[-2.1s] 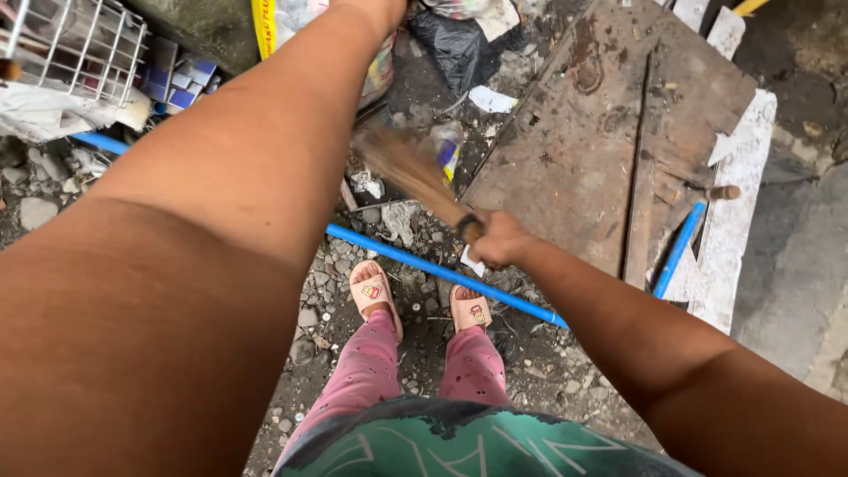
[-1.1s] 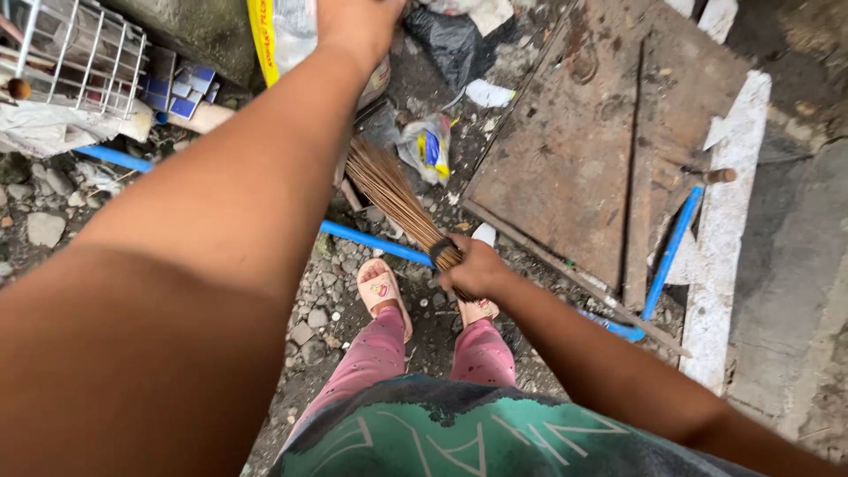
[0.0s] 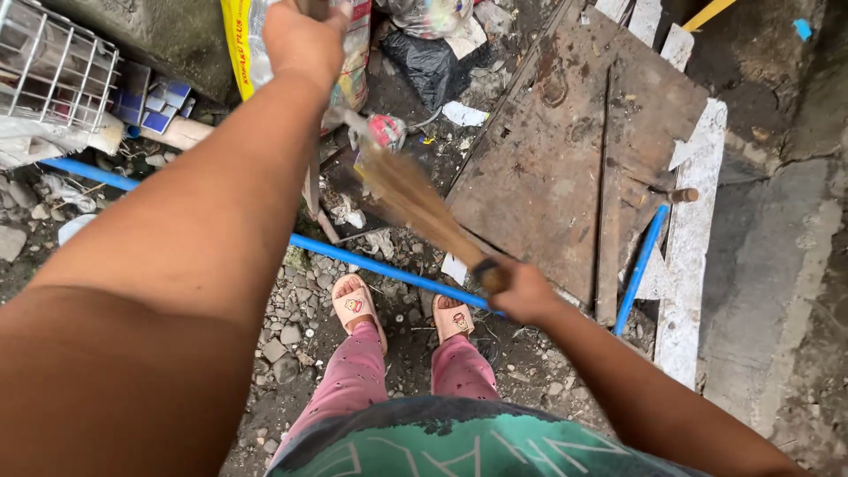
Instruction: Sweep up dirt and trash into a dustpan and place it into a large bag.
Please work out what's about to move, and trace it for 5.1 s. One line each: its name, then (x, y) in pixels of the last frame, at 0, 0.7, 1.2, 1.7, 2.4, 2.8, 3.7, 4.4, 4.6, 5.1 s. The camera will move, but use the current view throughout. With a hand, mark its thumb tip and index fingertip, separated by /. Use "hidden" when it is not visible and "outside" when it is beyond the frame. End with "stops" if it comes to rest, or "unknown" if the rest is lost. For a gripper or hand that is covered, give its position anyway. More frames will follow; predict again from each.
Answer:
brown stick broom: (424, 212) (409, 193) (396, 222) (380, 294) outside outside outside outside outside (53, 436)
dustpan with long wooden handle: (338, 186) (354, 208) (342, 233) (292, 382) outside outside outside outside outside outside
clear plastic wad with blue and yellow wrapper: (382, 135) (363, 188) (365, 212) (330, 263) outside outside outside outside outside outside
long pink strip: hidden hidden hidden (170, 407) (170, 407) (170, 407) (170, 407) (170, 407) (170, 407) outside
left hand: (349, 8)/(321, 4) (369, 28)/(344, 19) (333, 99)/(313, 91) (105, 310)/(101, 337) outside outside outside outside outside outside
right hand: (495, 303)/(485, 262) (458, 252)/(448, 215) (455, 297)/(446, 253) (497, 342)/(457, 279) outside outside outside outside outside/(75, 431) outside/(117, 443)

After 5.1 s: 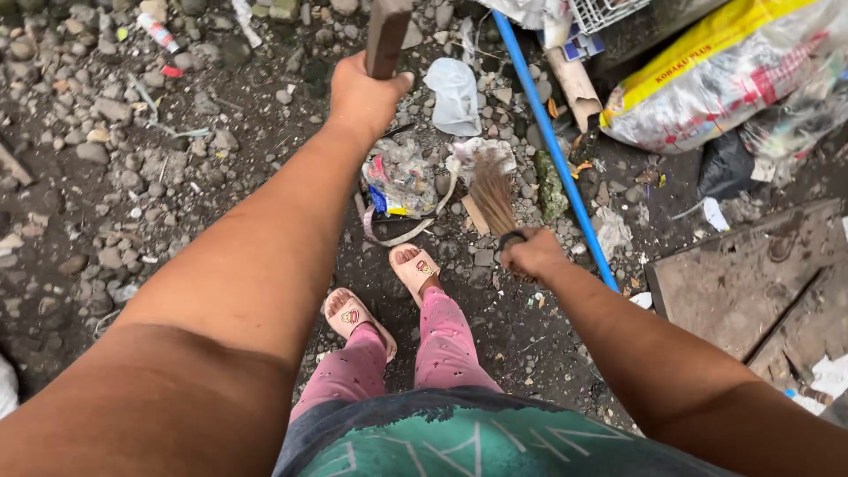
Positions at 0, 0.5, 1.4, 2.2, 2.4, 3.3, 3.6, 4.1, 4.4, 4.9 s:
brown stick broom: (496, 205) (502, 204) (413, 184) (553, 143) (558, 143) (535, 219) (503, 217) (572, 220) (557, 232) (523, 216)
dustpan with long wooden handle: (366, 192) (369, 184) (361, 183) (374, 176) (371, 169) (368, 182) (387, 182) (435, 171) (443, 155) (448, 161)
clear plastic wad with blue and yellow wrapper: (398, 186) (402, 180) (385, 199) (412, 188) (412, 186) (400, 187) (421, 185) (471, 185) (474, 175) (472, 166)
crumpled white and green wad: (480, 159) (480, 159) (480, 159) (480, 159) (480, 159) (480, 159) (483, 161) (528, 162) (528, 162) (538, 145)
long pink strip: (411, 233) (379, 241) stops
left hand: (411, 81)/(393, 83) (415, 70)/(404, 69) (407, 72)/(397, 69) (397, 78)/(384, 80) (399, 76)/(386, 79) (414, 70)/(396, 67) (446, 58)/(428, 66) (501, 46)/(481, 39) (525, 15)/(498, 3) (552, 16)/(534, 6)
right hand: (505, 262)/(513, 242) (524, 319)/(541, 283) (457, 269)/(461, 252) (545, 209)/(545, 209) (543, 207)/(543, 208) (535, 287)/(549, 290) (513, 289)/(528, 282) (576, 298)/(590, 277) (564, 302)/(571, 300) (528, 285)/(536, 270)

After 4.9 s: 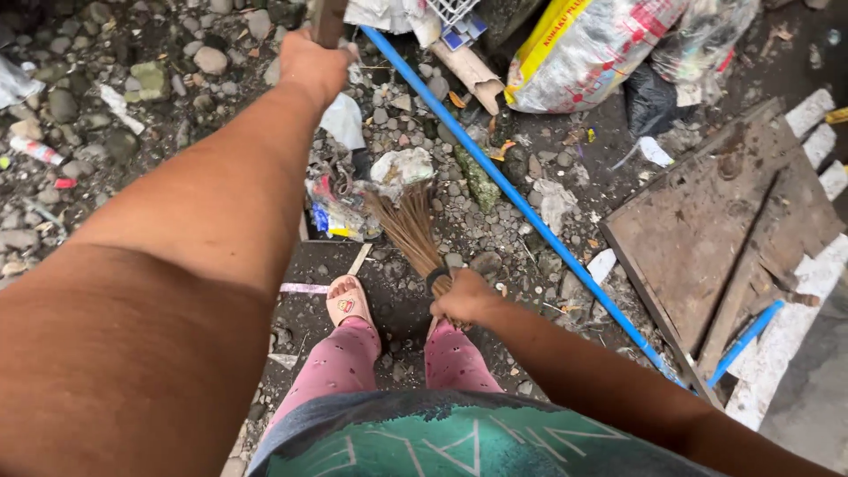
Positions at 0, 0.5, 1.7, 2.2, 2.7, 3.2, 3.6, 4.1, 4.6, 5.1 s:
brown stick broom: (416, 241) (462, 241) (501, 243) (420, 237) (373, 228) (407, 217) (354, 268) (366, 256) (376, 153) (320, 188)
dustpan with long wooden handle: (310, 219) (327, 219) (329, 228) (331, 235) (303, 232) (303, 245) (285, 256) (243, 286) (187, 266) (207, 253)
clear plastic wad with blue and yellow wrapper: (338, 215) (352, 213) (352, 219) (350, 227) (328, 236) (335, 235) (352, 238) (286, 281) (220, 253) (240, 235)
crumpled white and green wad: (401, 171) (404, 179) (404, 179) (391, 183) (353, 167) (345, 181) (306, 190) (271, 215) (214, 192) (224, 180)
translucent white plastic bag: (343, 122) (343, 122) (343, 122) (343, 122) (343, 122) (343, 122) (343, 122) (343, 122) (329, 129) (309, 141)
left hand: (356, 50)/(338, 43) (371, 42)/(353, 38) (357, 55)/(339, 52) (358, 48)/(339, 48) (299, 53)/(270, 46) (291, 66)/(273, 73) (227, 120)/(220, 130) (137, 160)/(133, 176) (119, 123)/(107, 125) (142, 142)/(145, 162)
right hand: (436, 311)/(447, 289) (486, 312)/(494, 297) (538, 328)/(548, 298) (440, 303)/(448, 277) (447, 314)/(435, 271) (450, 281)/(451, 244) (426, 336)/(417, 283) (462, 309)/(443, 255) (457, 210)/(455, 167) (380, 220)/(375, 194)

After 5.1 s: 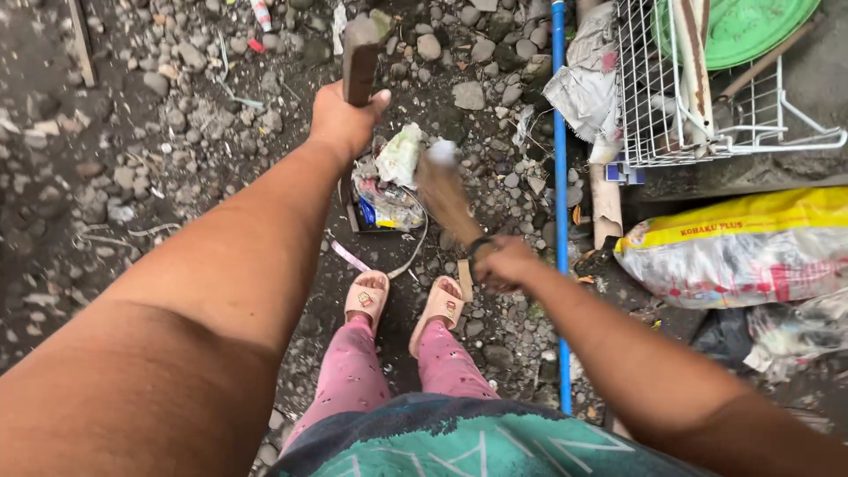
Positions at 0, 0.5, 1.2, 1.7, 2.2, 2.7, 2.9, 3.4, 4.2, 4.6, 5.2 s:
brown stick broom: (453, 212) (391, 269) (449, 226) (350, 251) (310, 267) (213, 235) (103, 233) outside outside outside outside
dustpan with long wooden handle: (355, 201) (342, 245) (300, 259) (263, 266) (243, 249) (132, 272) (38, 289) outside outside outside outside
clear plastic wad with blue and yellow wrapper: (387, 208) (367, 230) (338, 262) (295, 273) (281, 225) (190, 259) (92, 262) outside outside outside outside
crumpled white and green wad: (399, 155) (371, 187) (307, 214) (283, 227) (216, 236) (146, 246) (31, 258) outside outside outside outside
translucent white plastic bag: (441, 154) (395, 201) hidden hidden hidden hidden hidden hidden hidden hidden hidden
long pink strip: (358, 262) (351, 260) (382, 279) (358, 290) (348, 288) (346, 264) (315, 232) (180, 221) (122, 290) (75, 317) (29, 312)
left hand: (389, 97)/(376, 109) (344, 158)/(331, 170) (220, 149)/(217, 166) (249, 168)/(242, 177) (232, 211)/(222, 211) (70, 245)/(86, 251) outside/(2, 277) outside outside outside outside
right hand: (479, 274)/(485, 248) (442, 340)/(440, 296) (545, 266)/(520, 231) (389, 306)/(394, 271) (350, 342)/(355, 294) (267, 278)/(269, 234) (168, 271)/(166, 224) outside outside outside outside

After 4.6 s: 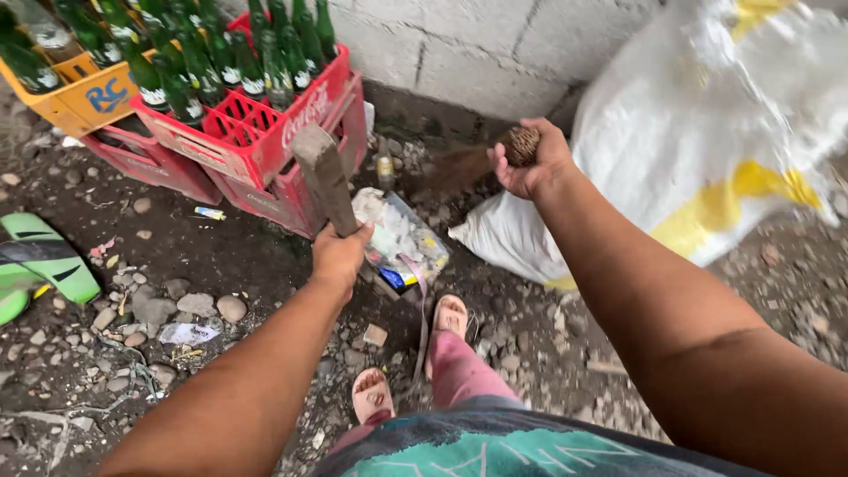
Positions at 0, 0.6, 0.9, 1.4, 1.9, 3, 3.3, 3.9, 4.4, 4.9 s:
brown stick broom: (484, 159) (496, 140) (507, 80) stops
dustpan with long wooden handle: (378, 258) (422, 202) (433, 200) (443, 202) (475, 234) (841, 458) (809, 446) outside outside outside
large white sack with yellow stripe: (689, 159) (689, 159) (689, 159) (689, 159) (689, 159) (689, 159) (689, 159) (689, 159) (689, 159) (631, 174)
clear plastic wad with blue and yellow wrapper: (404, 269) (449, 210) (460, 205) (457, 218) hidden outside (785, 425) outside outside outside
crumpled white and green wad: (382, 223) (427, 173) (440, 170) (456, 185) (464, 230) (745, 399) (768, 365) outside (845, 41) (781, 65)
long pink strip: (423, 302) (456, 223) (468, 220) (470, 232) hidden outside outside outside hidden hidden
left hand: (370, 223)/(363, 228) (412, 184)/(405, 191) (429, 176)/(422, 183) (456, 155)/(441, 158) (573, 119)/(544, 117) outside outside (792, 85)/(739, 91) (698, 59)/(681, 71) (645, 80)/(641, 96)
right hand: (523, 119)/(498, 145) (547, 60)/(537, 94) (554, 39)/(549, 74) (505, 176)/(501, 173) (450, 265)/(488, 232) (811, 417)/(807, 428) outside outside outside outside

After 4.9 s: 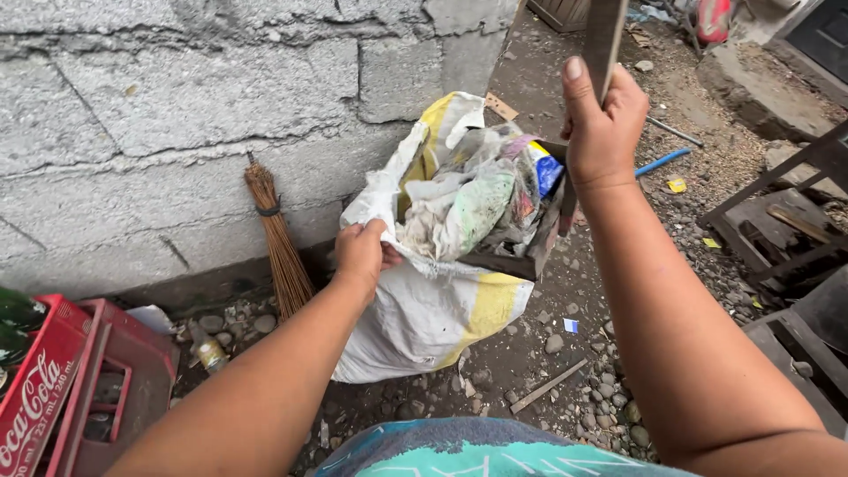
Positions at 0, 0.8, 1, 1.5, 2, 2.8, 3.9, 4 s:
dustpan with long wooden handle: (546, 219) (469, 220) (486, 229) (549, 245) (619, 389) outside (230, 423) (209, 409)
large white sack with yellow stripe: (431, 285) (405, 291) (403, 294) (418, 271) (428, 272) (437, 332) (392, 268) (392, 268)
crumpled white and green wad: (461, 212) (427, 224) hidden hidden hidden hidden hidden hidden
left hand: (382, 224)/(389, 234) (384, 211)/(393, 222) (389, 217)/(396, 229) (431, 138)/(430, 144) (434, 201)/(432, 202) (470, 224)/(466, 231) (272, 288)/(265, 282) (251, 275)/(239, 274)
right hand: (574, 62)/(575, 93) (391, 145)/(417, 141) (397, 168)/(422, 157) (554, 139)/(564, 139) (698, 296)/(694, 313) (650, 465)/(645, 473) (251, 331)/(269, 319) (232, 324)/(249, 312)

